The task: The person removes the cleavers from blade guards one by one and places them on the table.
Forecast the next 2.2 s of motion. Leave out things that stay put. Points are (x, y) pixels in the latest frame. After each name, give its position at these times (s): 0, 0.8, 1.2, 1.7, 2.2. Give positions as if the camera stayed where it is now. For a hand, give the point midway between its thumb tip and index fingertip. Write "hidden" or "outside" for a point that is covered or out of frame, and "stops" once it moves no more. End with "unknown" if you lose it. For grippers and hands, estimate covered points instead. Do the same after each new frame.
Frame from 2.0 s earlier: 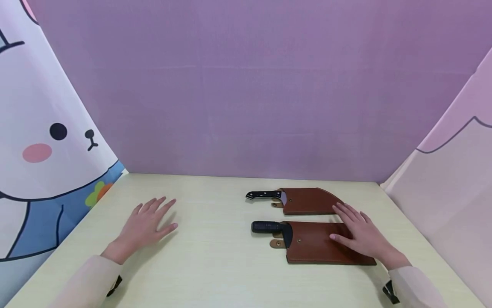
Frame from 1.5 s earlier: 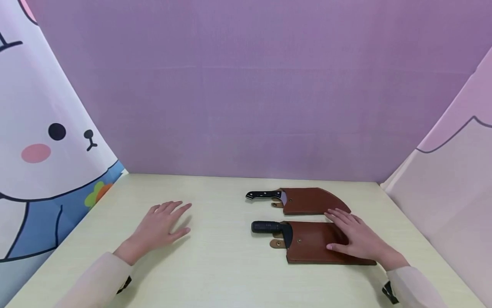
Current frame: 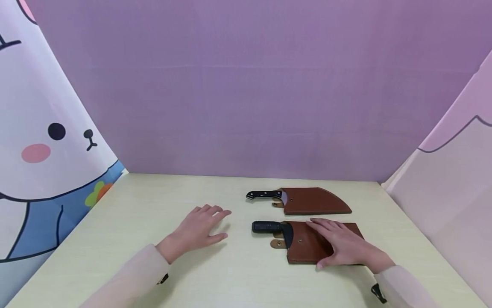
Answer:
left hand: (227, 224) (248, 230) (258, 227) (268, 225) (273, 229)

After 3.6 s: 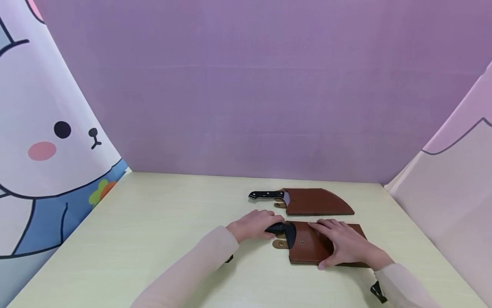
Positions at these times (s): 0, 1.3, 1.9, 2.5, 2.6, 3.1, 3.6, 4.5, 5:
black-bladed cleaver: (291, 232) (290, 229) (288, 230) (288, 230) (287, 230) (286, 232) (284, 233) (279, 235) (277, 236)
left hand: (278, 232) (276, 227) (274, 228) (272, 227) (271, 227) (268, 227) (264, 227) (257, 228) (254, 229)

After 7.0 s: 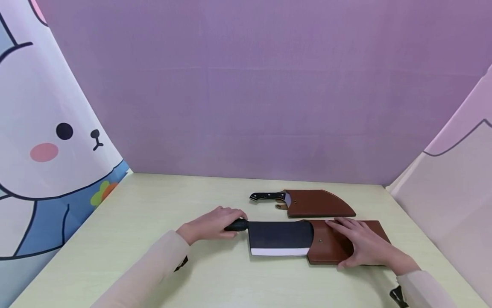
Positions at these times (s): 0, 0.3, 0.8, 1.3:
black-bladed cleaver: (265, 235) (263, 235) (256, 235) (246, 235)
left hand: (241, 227) (238, 227) (230, 227) (219, 229)

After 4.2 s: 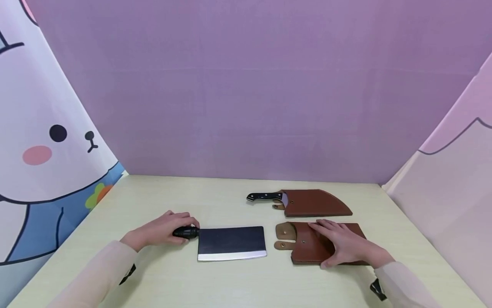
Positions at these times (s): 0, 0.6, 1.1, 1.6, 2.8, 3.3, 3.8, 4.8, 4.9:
left hand: (192, 235) (196, 233) (212, 227) (234, 220) (255, 198) (255, 196) (256, 198) stops
right hand: (313, 245) (314, 245) (314, 236) (313, 224) (304, 204) (301, 203) stops

